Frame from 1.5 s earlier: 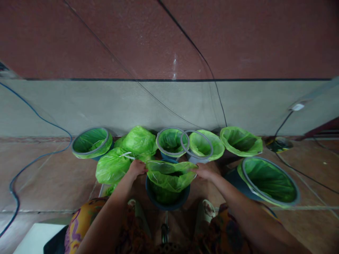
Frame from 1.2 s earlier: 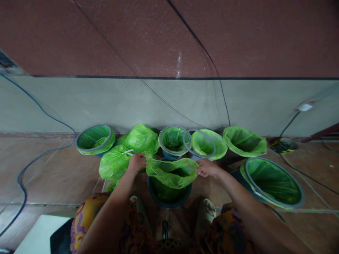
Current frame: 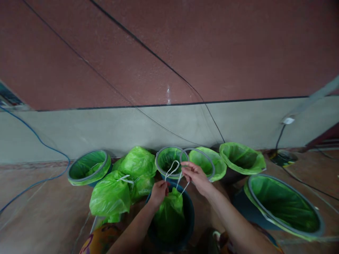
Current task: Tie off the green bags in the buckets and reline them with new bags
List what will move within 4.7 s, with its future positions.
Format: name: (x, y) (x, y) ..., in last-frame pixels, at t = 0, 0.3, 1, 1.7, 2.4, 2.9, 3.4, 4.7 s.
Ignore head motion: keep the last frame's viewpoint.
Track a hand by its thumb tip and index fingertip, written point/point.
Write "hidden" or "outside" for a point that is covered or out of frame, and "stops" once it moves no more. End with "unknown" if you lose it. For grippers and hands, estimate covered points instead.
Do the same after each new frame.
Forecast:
filled green drawstring bag: (170, 215) (180, 216) (167, 218) (172, 219) (172, 214) (169, 217) (170, 220) (170, 220)
left hand: (167, 183)/(170, 188) (183, 205)/(185, 210) (172, 188)/(174, 192) (172, 191)/(178, 191) (167, 189)/(167, 195) (173, 184)/(172, 188) (178, 192)/(178, 195) (172, 189)/(176, 189)
right hand: (181, 168)/(179, 167) (174, 181)/(169, 176) (180, 199)/(181, 204) (174, 193)/(172, 194) (186, 187)/(185, 190) (176, 186)/(179, 191) (178, 178)/(176, 185) (175, 191)/(173, 192)

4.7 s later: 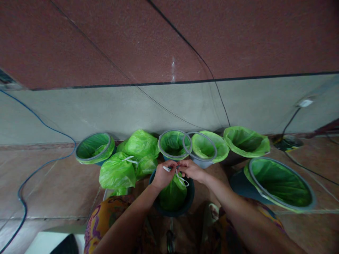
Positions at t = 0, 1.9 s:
right hand: (177, 169)/(175, 170) (176, 177)/(172, 155)

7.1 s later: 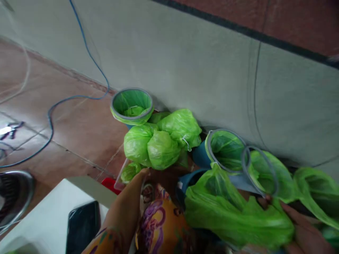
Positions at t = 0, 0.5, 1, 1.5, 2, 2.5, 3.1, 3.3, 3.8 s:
empty green plastic bag: hidden (265, 239) outside hidden hidden hidden outside outside outside

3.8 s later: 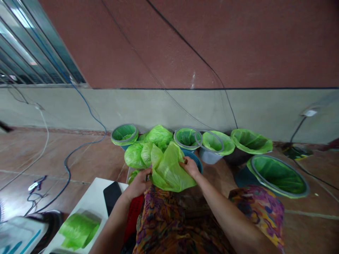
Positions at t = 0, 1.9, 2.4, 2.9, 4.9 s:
empty green plastic bag: (171, 169) (206, 133) (180, 150) (214, 156) (210, 149)
left hand: (155, 184)/(159, 178) (136, 140)/(135, 137) (144, 148)/(143, 147) (187, 172)/(188, 157) (169, 158)/(172, 154)
right hand: (180, 163)/(181, 161) (303, 159)/(300, 153) (219, 173)/(215, 177) (185, 164)/(180, 163) (269, 114)/(263, 114)

